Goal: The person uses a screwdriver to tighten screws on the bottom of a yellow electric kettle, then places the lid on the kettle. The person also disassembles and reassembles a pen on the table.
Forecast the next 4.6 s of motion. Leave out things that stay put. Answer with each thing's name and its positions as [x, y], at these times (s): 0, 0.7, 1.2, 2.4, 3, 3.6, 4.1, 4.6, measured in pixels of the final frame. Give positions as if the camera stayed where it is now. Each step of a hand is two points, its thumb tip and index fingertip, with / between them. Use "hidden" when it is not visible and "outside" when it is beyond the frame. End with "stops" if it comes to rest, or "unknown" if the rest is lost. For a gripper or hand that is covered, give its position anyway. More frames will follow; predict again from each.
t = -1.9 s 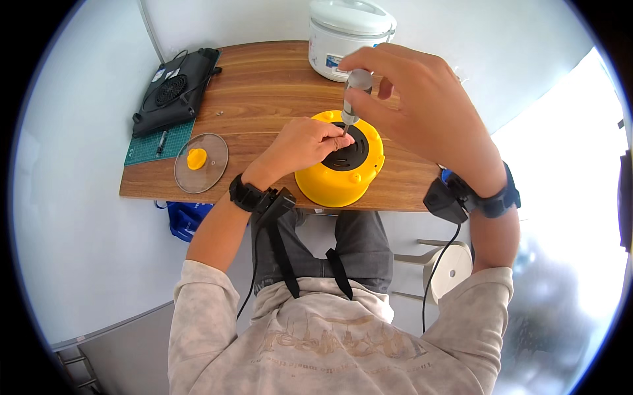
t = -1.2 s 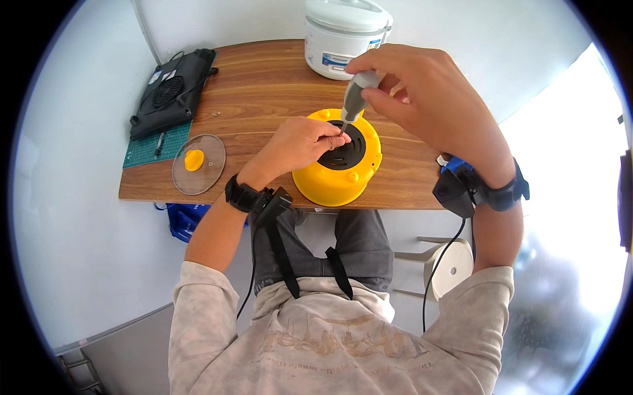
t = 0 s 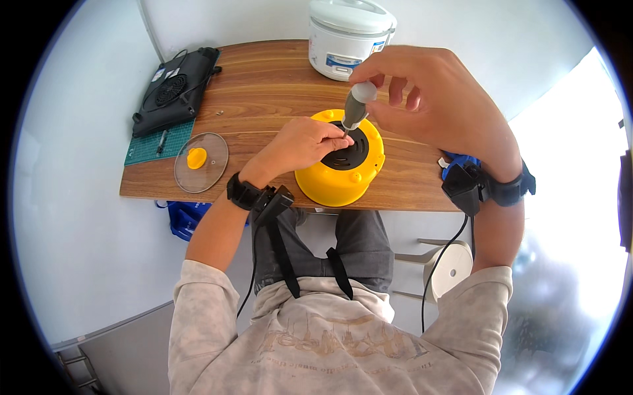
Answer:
right hand: [362, 98]/[371, 78] [359, 94]/[370, 78] [343, 84]/[386, 86] [340, 84]/[378, 83] [369, 84]/[361, 72] [367, 82]/[353, 64] [360, 85]/[362, 71] [340, 83]/[378, 81]

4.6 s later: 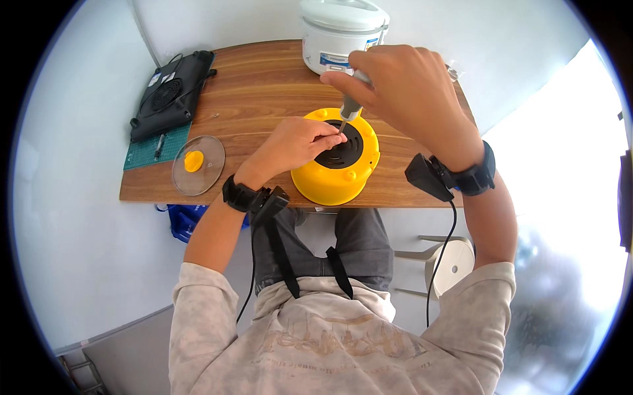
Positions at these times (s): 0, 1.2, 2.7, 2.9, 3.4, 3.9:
right hand: [331, 83]/[370, 79] [332, 82]/[351, 66] [335, 83]/[378, 85] [331, 81]/[378, 85] [327, 81]/[368, 79] [342, 91]/[347, 75]

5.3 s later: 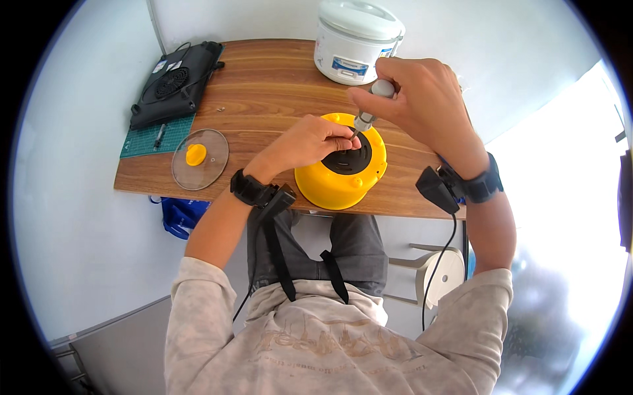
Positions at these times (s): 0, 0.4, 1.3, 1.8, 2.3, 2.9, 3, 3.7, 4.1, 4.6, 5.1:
grey-handled screwdriver: [368, 115] [364, 109] [366, 109] [379, 104] [420, 183] [406, 202] [409, 203] [412, 198] [399, 186] [401, 183] [424, 207]
yellow electric kettle: [340, 163] [340, 163] [340, 163] [340, 163] [340, 163] [341, 159] [342, 158] [339, 141] stops
left hand: [352, 145]/[356, 143] [353, 143]/[355, 144] [351, 143]/[355, 143] [347, 140]/[353, 135] [290, 124]/[289, 123] [300, 130]/[307, 149] [301, 130]/[308, 149] [291, 126]/[297, 122] [307, 163]/[292, 110] [307, 165]/[301, 120] [212, 158]/[204, 140]
right hand: [351, 98]/[385, 88] [370, 102]/[371, 79] [367, 100]/[372, 75] [388, 98]/[397, 58] [418, 148]/[416, 149] [395, 150]/[377, 168] [397, 148]/[379, 166] [389, 165]/[386, 142] [369, 177]/[384, 135] [370, 170]/[385, 134] [406, 189]/[408, 169]

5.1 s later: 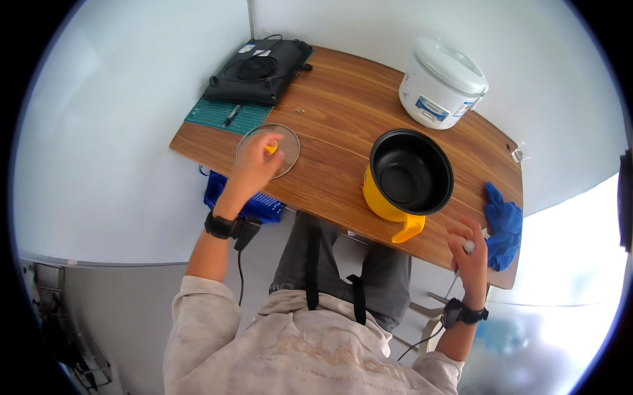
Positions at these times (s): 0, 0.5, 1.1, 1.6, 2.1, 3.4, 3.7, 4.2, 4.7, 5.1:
grey-handled screwdriver: [463, 262] [444, 284] [447, 293] [450, 285] [444, 287] [465, 206] stops
yellow electric kettle: [407, 178] [407, 178] [407, 178] [407, 178] [407, 178] [407, 178] [407, 178] [407, 178] [387, 153] [359, 106]
glass lid with yellow knob: [269, 150] [270, 150] [276, 141] [414, 163] [414, 170] [410, 169] [410, 169] [410, 169] [390, 141] [362, 89]
left hand: [283, 156]/[279, 136] [267, 153]/[259, 139] [266, 134]/[265, 127] [410, 147]/[412, 138] [417, 159]/[418, 151] [377, 144]/[373, 128] [376, 145]/[371, 139] [362, 163]/[360, 164] [345, 155]/[348, 147] [334, 128]/[334, 121]
right hand: [452, 241]/[459, 222] [435, 267]/[439, 253] [439, 277]/[442, 263] [445, 282]/[455, 260] [438, 285]/[453, 259] [462, 188]/[468, 184] [461, 191]/[471, 184] [430, 223]/[453, 190] [398, 190]/[419, 154] [369, 135]/[394, 107]

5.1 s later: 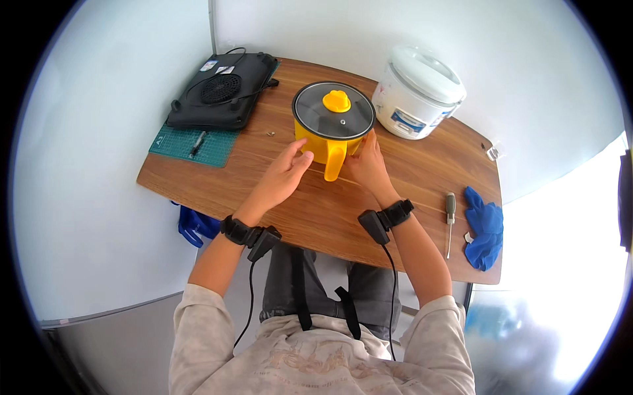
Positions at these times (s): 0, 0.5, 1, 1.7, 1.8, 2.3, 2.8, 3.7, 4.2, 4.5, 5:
yellow electric kettle: [332, 126] [316, 96] stops
glass lid with yellow knob: [334, 109] [318, 78] stops
pen barrel with refill: [197, 147] [197, 147] [195, 148] [201, 147] [203, 147] [196, 156] [182, 199] [382, 167] [384, 167] [379, 166] [378, 169]
black pen grip section: [202, 138] [202, 138] [200, 139] [204, 139] [207, 138] [202, 144] [198, 173] [398, 168] [397, 171] [393, 170] [392, 173]
left hand: [308, 154]/[306, 144] [241, 167]/[242, 158] [198, 152]/[191, 147] [203, 151]/[199, 147] [205, 150]/[201, 147] [199, 159]/[199, 162] [179, 212]/[182, 205] [379, 172]/[376, 166] [383, 170]/[376, 169] [380, 171]/[373, 168] [379, 173]/[375, 170]
right hand: [343, 153]/[367, 121] [322, 120]/[348, 99] [338, 143]/[357, 122] [248, 142]/[247, 144] [238, 135]/[237, 137] [240, 122]/[241, 128] [243, 119]/[242, 125] [409, 157]/[405, 182] [405, 166]/[402, 182] [402, 168]/[400, 175] [397, 180]/[398, 177]

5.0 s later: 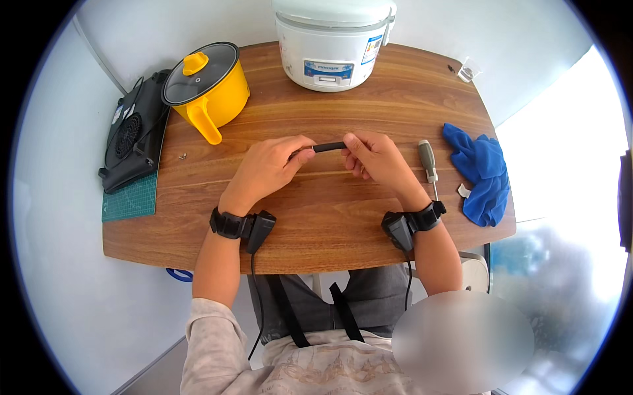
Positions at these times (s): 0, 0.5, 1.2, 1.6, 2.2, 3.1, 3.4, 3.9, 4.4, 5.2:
pen barrel with refill: [305, 150] [304, 152] [302, 149] [298, 141] [296, 146] [314, 155] [311, 163] [318, 152] [308, 151] [311, 151]
black pen grip section: [329, 146] [332, 147] [343, 145] [355, 137] [346, 146] [329, 154] [322, 159] [330, 150] [329, 147] [333, 135]
left hand: [312, 153]/[309, 149] [312, 155]/[308, 151] [306, 152]/[304, 150] [296, 145]/[292, 142] [296, 150]/[293, 147] [321, 156]/[317, 154] [314, 149]/[315, 174] [308, 151]/[327, 139] [320, 160]/[324, 139] [313, 149]/[301, 147]
right hand: [343, 151]/[346, 144] [343, 143]/[346, 140] [345, 149]/[347, 143] [359, 134]/[355, 131] [357, 130]/[355, 133] [328, 145]/[332, 159] [327, 148]/[332, 159] [344, 130]/[352, 163] [347, 130]/[353, 161] [352, 130]/[356, 152]

